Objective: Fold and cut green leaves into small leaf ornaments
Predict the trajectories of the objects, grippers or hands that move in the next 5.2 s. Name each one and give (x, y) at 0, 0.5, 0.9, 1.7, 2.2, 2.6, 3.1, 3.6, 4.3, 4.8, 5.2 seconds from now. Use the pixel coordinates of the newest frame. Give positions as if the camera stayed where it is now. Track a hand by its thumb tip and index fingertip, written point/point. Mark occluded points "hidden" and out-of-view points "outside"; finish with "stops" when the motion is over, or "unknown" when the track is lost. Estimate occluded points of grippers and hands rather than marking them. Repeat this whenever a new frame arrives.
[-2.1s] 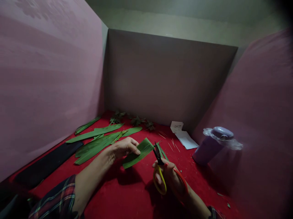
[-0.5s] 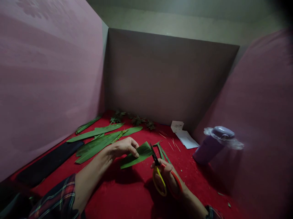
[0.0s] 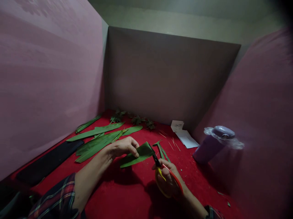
scissors with red and yellow handles: (162, 170) (161, 170) (162, 171) (176, 158) (185, 170) stops
creased green leaf piece: (138, 155) (139, 156) (139, 156) (141, 152) (146, 154) (155, 163) (156, 164) (159, 162) (160, 162) (158, 161) (157, 163)
flat green leaf piece: hidden hidden hidden hidden hidden hidden hidden (149, 162) (133, 141) (129, 145) (124, 148)
left hand: (137, 156)/(138, 154) (137, 159)/(137, 157) (138, 159)/(137, 157) (142, 152)/(140, 151) (149, 154)/(145, 153) (159, 164)/(154, 161) (157, 156)/(155, 160) (154, 150)/(150, 156) (133, 134)/(131, 138) (133, 135)/(133, 135) (154, 150)/(157, 164)
right hand: (164, 168)/(155, 170) (167, 167)/(155, 171) (163, 167)/(157, 170) (179, 159)/(178, 154) (172, 154)/(169, 153) (159, 161)/(157, 160) (160, 161)/(158, 158) (164, 158)/(162, 159) (165, 158)/(165, 161) (163, 160)/(161, 159) (168, 162)/(161, 160)

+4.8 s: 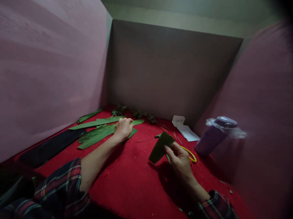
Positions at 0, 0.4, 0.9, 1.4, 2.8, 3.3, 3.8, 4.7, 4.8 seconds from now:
creased green leaf piece: (161, 148) (160, 149) (159, 143) (161, 149) (160, 154) (157, 152) (159, 154) (157, 156) (157, 156)
left hand: (135, 125)/(135, 125) (157, 135)/(160, 150) (160, 148)/(157, 148) (163, 150)/(157, 153) (161, 144)/(159, 150) (159, 145)/(156, 148) (162, 147)/(159, 150) stops
right hand: (166, 146)/(164, 147) (171, 149)/(164, 146) (168, 144)/(164, 143) (163, 147)/(164, 150) (167, 149)/(160, 147) (168, 148)/(164, 139) (163, 148)/(163, 151) (164, 148)/(165, 155) (164, 148)/(165, 155)

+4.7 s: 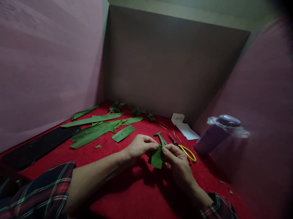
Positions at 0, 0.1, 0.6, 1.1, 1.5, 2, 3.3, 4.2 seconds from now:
creased green leaf piece: (157, 156) (157, 157) (156, 157) (156, 157) (156, 158) (155, 153) (156, 151) (158, 145)
left hand: (162, 145)/(159, 148) (162, 145)/(159, 148) (161, 145)/(159, 148) (161, 146)/(159, 148) (162, 147)/(159, 148) (159, 143)/(156, 144) (157, 141)/(155, 143) (159, 142)/(161, 144)

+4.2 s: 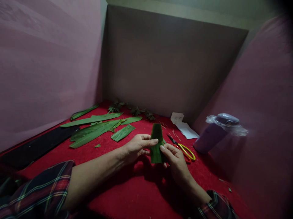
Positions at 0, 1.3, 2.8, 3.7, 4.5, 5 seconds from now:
creased green leaf piece: (157, 144) (156, 147) (146, 132) (148, 139) stops
left hand: (158, 140)/(160, 143) (160, 142)/(154, 146) (147, 129)/(143, 134) (150, 136)/(144, 139) stops
right hand: (161, 146)/(164, 155) (162, 146)/(163, 152) (208, 139)/(197, 137) (182, 143)/(174, 145) (176, 143)/(171, 146) (175, 143)/(171, 147)

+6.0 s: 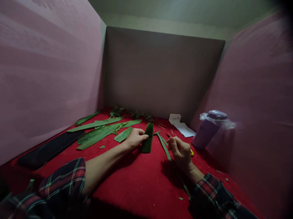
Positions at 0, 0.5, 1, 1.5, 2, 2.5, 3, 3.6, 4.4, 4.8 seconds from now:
creased green leaf piece: (147, 138) (148, 137) (148, 138) (151, 141) (156, 145) (157, 146) (151, 139) (151, 143) (152, 142) (154, 139)
left hand: (150, 136)/(145, 139) (150, 135)/(146, 138) (150, 135)/(145, 138) (154, 137)/(149, 140) (159, 142)/(154, 145) (158, 140)/(153, 144) (152, 135)/(148, 138) (152, 132)/(150, 137) (153, 131)/(151, 136) (155, 137)/(150, 142)
right hand: (171, 140)/(168, 145) (170, 140)/(167, 145) (170, 140)/(168, 146) (168, 141)/(165, 147) (160, 145)/(163, 151) (166, 138)/(163, 147) (153, 136)/(153, 142) (155, 140)/(157, 146) (156, 139)/(158, 146) (158, 137)/(157, 143)

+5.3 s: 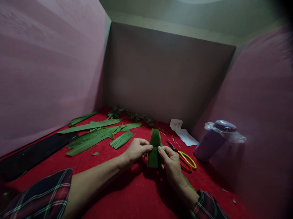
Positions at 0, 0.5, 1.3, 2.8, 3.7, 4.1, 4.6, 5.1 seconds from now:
creased green leaf piece: (155, 149) (154, 148) (153, 147) (153, 151) (152, 151) (151, 153) (153, 151) (147, 146)
left hand: (155, 146)/(151, 150) (154, 143)/(150, 148) (154, 143)/(150, 147) (158, 147)/(152, 150) (157, 146)/(153, 149) (156, 147)/(152, 149) (156, 145)/(152, 148) (148, 138)/(145, 141)
right hand: (159, 147)/(159, 156) (157, 148)/(159, 157) (157, 148)/(156, 156) (157, 149)/(157, 153) (158, 149)/(158, 155) (157, 149)/(157, 155) (159, 149)/(158, 155) (179, 143)/(168, 147)

